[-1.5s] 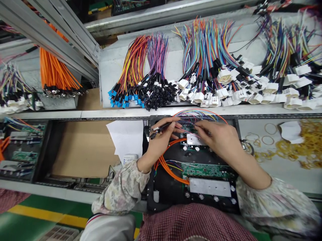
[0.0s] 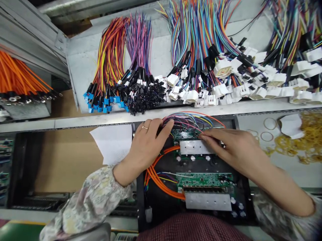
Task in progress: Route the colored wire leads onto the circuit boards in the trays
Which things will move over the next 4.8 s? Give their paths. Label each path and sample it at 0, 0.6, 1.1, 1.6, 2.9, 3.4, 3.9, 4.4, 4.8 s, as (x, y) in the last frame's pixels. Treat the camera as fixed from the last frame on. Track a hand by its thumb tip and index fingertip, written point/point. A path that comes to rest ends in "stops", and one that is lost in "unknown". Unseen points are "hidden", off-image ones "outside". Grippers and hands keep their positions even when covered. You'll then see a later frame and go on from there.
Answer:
purple wire lead with black connectors: (176, 123) (175, 123) (157, 136) (157, 136) hidden hidden hidden hidden hidden
red and yellow wire lead with blue connector: hidden hidden hidden (144, 118) (160, 137) (160, 135) (159, 139) (163, 134) (165, 133)
left hand: (165, 133)/(171, 123) (169, 134)/(170, 127) (147, 118)/(145, 112) (138, 132)/(141, 134) (158, 146)/(161, 140) (156, 144)/(160, 137) (153, 141)/(157, 134) (159, 143)/(158, 132) (160, 143)/(158, 132)

